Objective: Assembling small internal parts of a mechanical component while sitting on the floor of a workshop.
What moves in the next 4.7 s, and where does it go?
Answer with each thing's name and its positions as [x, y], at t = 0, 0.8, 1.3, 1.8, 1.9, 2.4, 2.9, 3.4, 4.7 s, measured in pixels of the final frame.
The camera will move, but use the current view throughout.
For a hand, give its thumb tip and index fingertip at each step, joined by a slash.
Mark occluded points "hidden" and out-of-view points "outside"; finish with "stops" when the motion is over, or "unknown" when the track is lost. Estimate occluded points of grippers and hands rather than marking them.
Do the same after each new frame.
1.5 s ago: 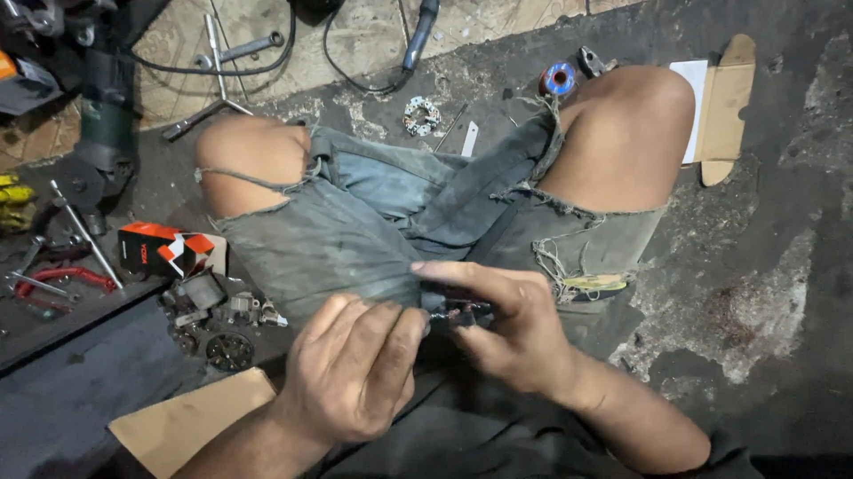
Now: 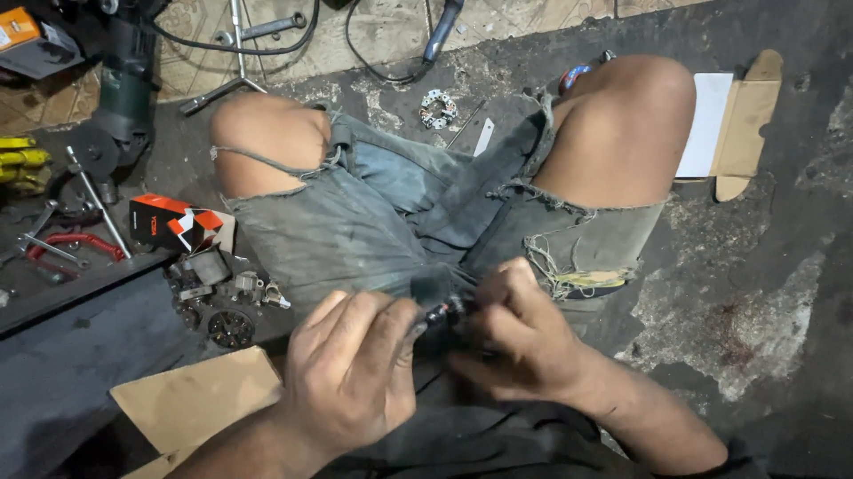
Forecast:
black electrical tape roll: [435, 293] [434, 266] [421, 358] [412, 326] [403, 320] [414, 309] [422, 348] [430, 376] hidden
small black component with wire: [450, 311] [445, 328] [429, 290] [439, 273] [437, 290] [437, 285] [452, 331] [481, 357] [558, 385]
left hand: [410, 328]/[418, 302] [403, 326]/[399, 304] [399, 335]/[409, 293] [432, 361]/[429, 287] [423, 355]/[470, 315] [435, 310]/[422, 267] [452, 354]/[433, 296] [449, 371]/[443, 326] [418, 418]/[422, 390]
right hand: [450, 350]/[470, 333] [468, 311]/[489, 288] [443, 349]/[425, 327] [458, 323]/[427, 276] [459, 319]/[421, 279] [439, 302]/[433, 285] [458, 345]/[448, 330] [473, 366]/[468, 342] [553, 401]/[546, 395]

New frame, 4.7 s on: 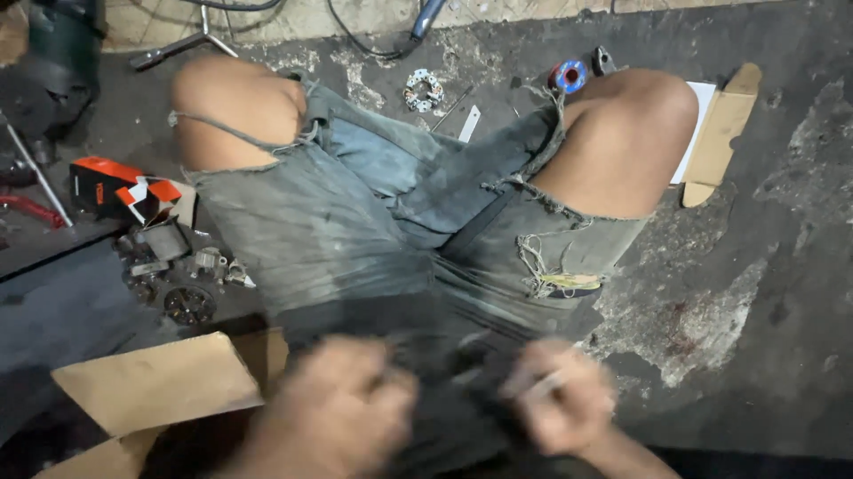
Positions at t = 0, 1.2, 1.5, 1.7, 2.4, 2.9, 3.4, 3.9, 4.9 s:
small black component with wire: [533, 386] [462, 285] [438, 279] [431, 274] [491, 284] [457, 332] [487, 336] [455, 265] [328, 159]
left hand: [390, 423]/[395, 396] [449, 310]/[435, 296] [417, 299]/[416, 282] [411, 294]/[403, 272] [324, 302]/[337, 268] [397, 328]/[375, 333] [398, 325]/[397, 311] [426, 271]/[441, 235] [340, 174]/[343, 142]
right hand: [527, 401]/[520, 395] [495, 300]/[485, 277] [452, 290]/[445, 282] [461, 269]/[461, 244] [472, 301]/[475, 284] [457, 340]/[456, 323] [466, 361]/[484, 330] [464, 283]/[460, 260] [421, 103]/[442, 75]

